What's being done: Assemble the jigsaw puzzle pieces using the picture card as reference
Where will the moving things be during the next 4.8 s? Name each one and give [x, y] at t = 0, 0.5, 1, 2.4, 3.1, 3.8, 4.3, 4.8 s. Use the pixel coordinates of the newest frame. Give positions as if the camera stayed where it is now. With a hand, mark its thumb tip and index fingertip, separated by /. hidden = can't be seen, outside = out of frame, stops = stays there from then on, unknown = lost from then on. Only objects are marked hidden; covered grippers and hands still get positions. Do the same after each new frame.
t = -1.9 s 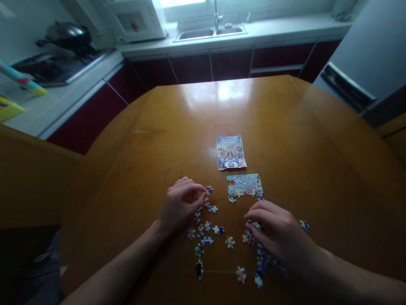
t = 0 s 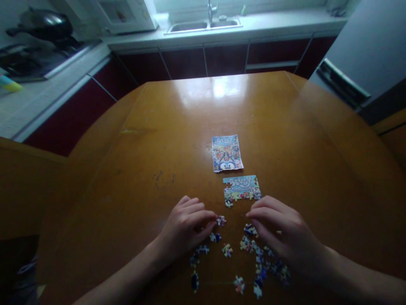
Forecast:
left hand: [215, 220]/[216, 222] [218, 222]/[219, 219] [217, 221]/[220, 218] [219, 221]/[220, 217] [216, 220]/[219, 217] [198, 200]/[202, 199] [195, 205]/[196, 204] [200, 205]/[202, 204]
right hand: [256, 221]/[246, 222] [256, 221]/[246, 222] [256, 221]/[247, 222] [256, 222]/[247, 223] [256, 221]/[247, 222] [269, 184]/[265, 187] [274, 163]/[271, 166] [273, 163]/[270, 164]

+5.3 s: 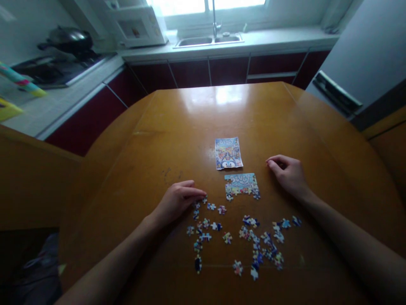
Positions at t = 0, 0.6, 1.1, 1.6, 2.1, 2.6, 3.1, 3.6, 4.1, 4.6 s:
left hand: [203, 196]/[206, 197] [203, 197]/[205, 196] [203, 196]/[204, 195] [201, 195]/[204, 194] [195, 204]/[196, 203] [195, 206]/[195, 206] [197, 206]/[196, 206] [200, 217]/[202, 217] [201, 236]/[202, 230] [202, 231]/[198, 230]

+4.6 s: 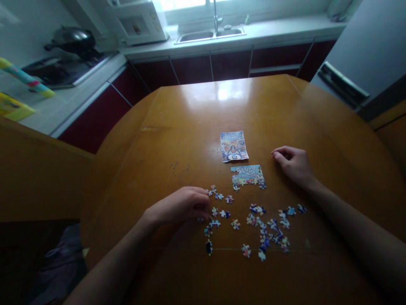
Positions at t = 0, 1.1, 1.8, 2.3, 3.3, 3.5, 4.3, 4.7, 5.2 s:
left hand: [211, 217]/[207, 216] [229, 212]/[228, 209] [227, 210]/[227, 211] [227, 210]/[227, 211] [211, 186]/[212, 186] [212, 186]/[211, 186] [216, 218]/[218, 211] [211, 196]/[211, 198] [200, 175]/[201, 175]
right hand: [274, 152]/[272, 155] [237, 213]/[235, 212] [236, 214]/[233, 206] [239, 214]/[234, 210] [244, 209]/[242, 211] [243, 210]/[241, 211] [247, 203]/[244, 205] [250, 198]/[246, 201] [289, 151]/[286, 152]

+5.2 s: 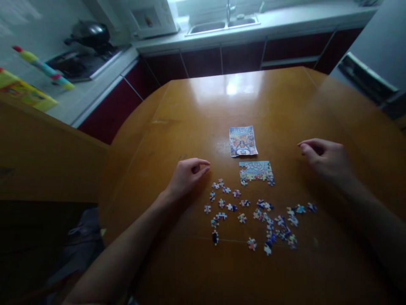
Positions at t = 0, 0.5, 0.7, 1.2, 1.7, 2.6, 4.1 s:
left hand: [208, 168]/[209, 168] [209, 167]/[209, 169] [210, 168]/[210, 169] [212, 171]/[212, 171] [214, 174]/[215, 175] [214, 174]/[216, 175] [221, 185]/[222, 186]
right hand: [301, 148]/[298, 149] [298, 150]/[295, 151] [297, 150]/[295, 150] [297, 150]/[295, 150] [290, 156]/[288, 157] [258, 196]/[258, 199] [292, 159]/[293, 164]

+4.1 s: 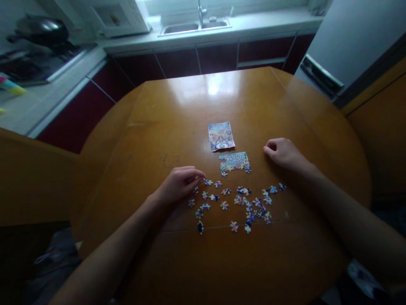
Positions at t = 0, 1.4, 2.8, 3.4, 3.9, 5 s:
right hand: [265, 149]/[266, 153] [264, 149]/[266, 154] [275, 222]/[269, 217] [271, 213]/[263, 210] [277, 205]/[270, 202] [275, 190]/[271, 186]

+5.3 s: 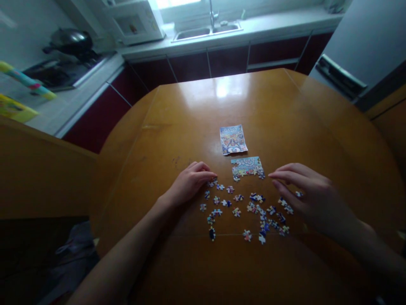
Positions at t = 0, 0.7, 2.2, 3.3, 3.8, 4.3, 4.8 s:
left hand: [211, 179]/[217, 179] [211, 179]/[213, 180] [214, 185]/[215, 186] [209, 177]/[209, 179] [215, 202]/[220, 198] [212, 179]/[213, 179] [203, 166]/[206, 166]
right hand: [276, 184]/[269, 181] [264, 171]/[261, 174] [250, 189]/[247, 192] [243, 197]/[232, 190] [248, 189]/[241, 187] [277, 160]/[272, 159] [279, 157]/[278, 148]

